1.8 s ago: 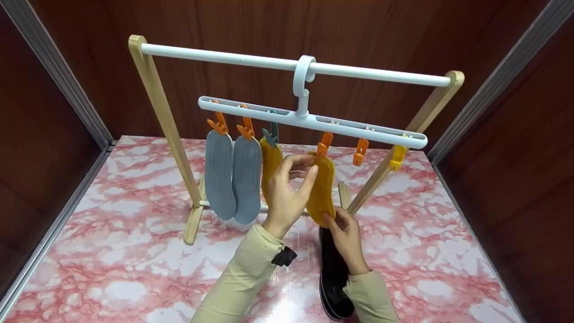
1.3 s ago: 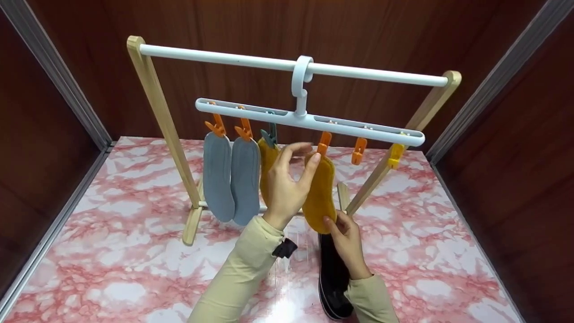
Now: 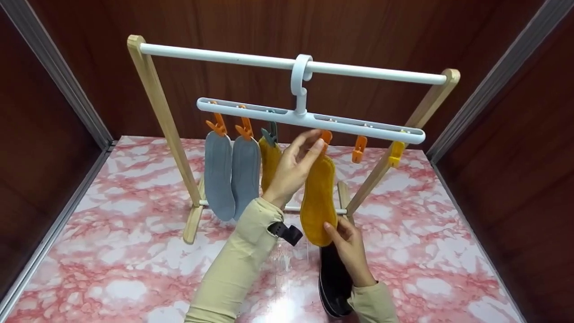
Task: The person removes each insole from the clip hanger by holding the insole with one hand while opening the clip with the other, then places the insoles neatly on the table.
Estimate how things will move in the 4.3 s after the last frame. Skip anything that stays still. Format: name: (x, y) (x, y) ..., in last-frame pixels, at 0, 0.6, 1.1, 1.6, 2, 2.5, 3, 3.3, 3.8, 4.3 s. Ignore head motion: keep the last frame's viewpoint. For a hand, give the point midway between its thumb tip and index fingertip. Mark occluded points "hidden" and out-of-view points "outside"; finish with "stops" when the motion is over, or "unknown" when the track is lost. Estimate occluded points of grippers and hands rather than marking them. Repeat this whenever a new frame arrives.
yellow insole: (318, 202) (319, 202) (321, 205) (321, 209) (323, 212) (322, 217) (324, 226) (326, 233) (323, 241) (316, 251)
right hand: (328, 218) (329, 219) (331, 222) (333, 226) (335, 232) (334, 237) (336, 242) (338, 247) (336, 251) (329, 256)

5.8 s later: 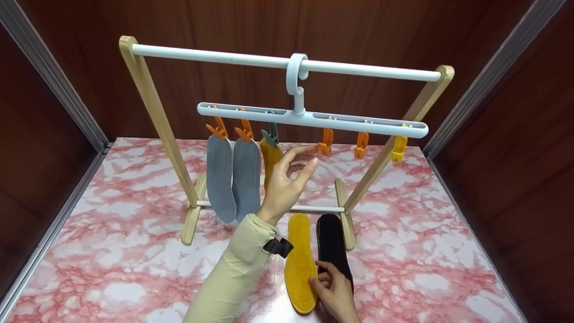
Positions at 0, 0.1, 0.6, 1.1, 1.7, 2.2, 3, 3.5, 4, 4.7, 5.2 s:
yellow insole: (271, 161) (271, 161) (271, 161) (271, 161) (271, 161) (271, 161) (271, 161) (267, 176) (267, 177) (270, 188) (270, 197)
left hand: (322, 153) (320, 155) (309, 157) (300, 158) (289, 157) (285, 157) (278, 156) (276, 155) (273, 152) (264, 135) (272, 131)
right hand: (316, 267) (317, 267) (319, 267) (317, 262) (312, 244) (308, 229) (293, 206) (284, 196) (287, 197) (291, 205) (292, 212)

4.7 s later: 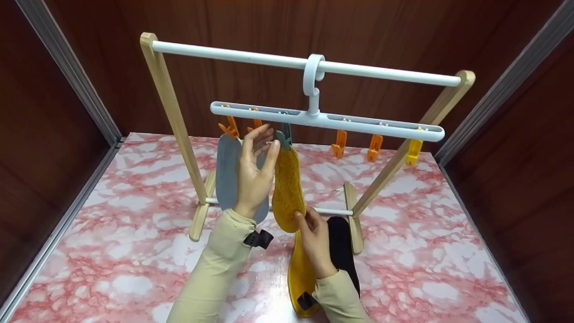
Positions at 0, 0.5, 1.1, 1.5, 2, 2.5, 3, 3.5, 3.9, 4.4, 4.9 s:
yellow insole: (288, 189) (289, 199) (290, 207) (287, 206) (286, 208) (287, 235) (291, 240) (296, 248) (301, 250) (301, 245) (300, 254)
left hand: (278, 135) (285, 132) (289, 132) (288, 132) (287, 129) (282, 128) (285, 131) (283, 133) (284, 135) (286, 139) (286, 142)
right hand: (300, 206) (301, 213) (300, 219) (299, 220) (298, 224) (299, 229) (304, 237) (310, 242) (315, 246) (315, 241) (315, 251)

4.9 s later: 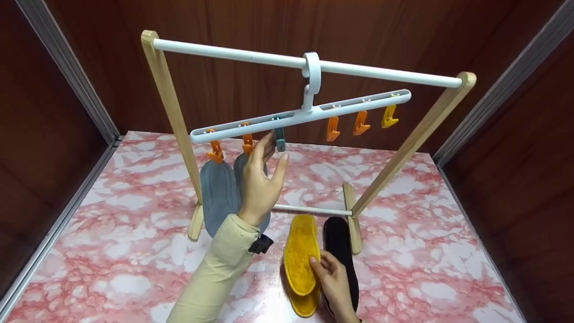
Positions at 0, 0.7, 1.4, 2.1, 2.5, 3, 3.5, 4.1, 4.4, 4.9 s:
gray insole: (239, 178) (239, 178) (239, 178) (239, 178) (239, 178) (239, 178) (254, 193) (251, 194) (252, 194) (256, 197)
left hand: (286, 141) (287, 147) (281, 151) (267, 157) (256, 157) (252, 158) (252, 157) (248, 145) (249, 138) (254, 135)
right hand: (314, 251) (319, 260) (323, 263) (308, 235) (289, 225) (272, 214) (259, 213) (263, 213) (268, 215) (270, 219)

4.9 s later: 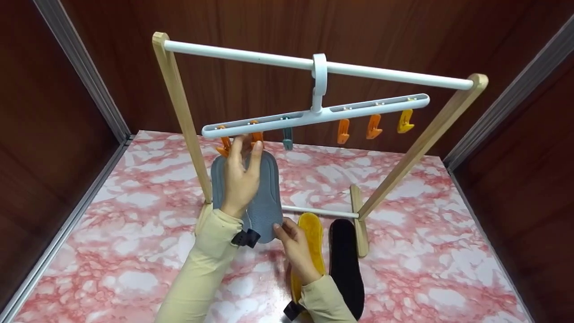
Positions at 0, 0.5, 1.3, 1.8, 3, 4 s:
gray insole: (265, 197) (265, 200) (271, 206) (270, 217) (268, 244) (263, 259)
left hand: (263, 136) (263, 134) (258, 130) (257, 132) (253, 136) (249, 148)
right hand: (277, 220) (278, 221) (285, 228) (286, 237) (284, 257) (278, 269)

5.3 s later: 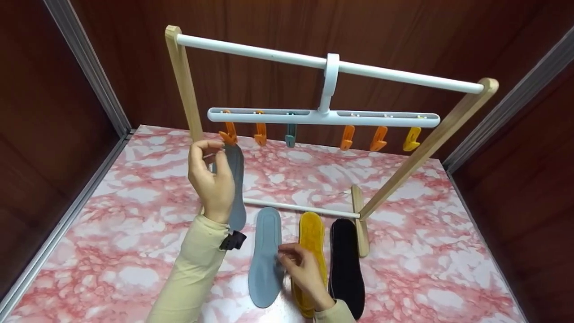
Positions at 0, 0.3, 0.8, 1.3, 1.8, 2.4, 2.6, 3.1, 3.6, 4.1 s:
gray insole: (237, 187) (237, 187) (237, 187) (237, 187) (223, 189) (224, 192) (226, 194) (233, 196) (237, 202) (247, 207)
left hand: (226, 146) (222, 142) (222, 135) (225, 134) (227, 131) (230, 128) stops
right hand: (284, 249) (276, 237) (256, 227) (246, 218) (245, 216) (247, 220) (248, 220) (251, 222) (257, 227) (265, 233)

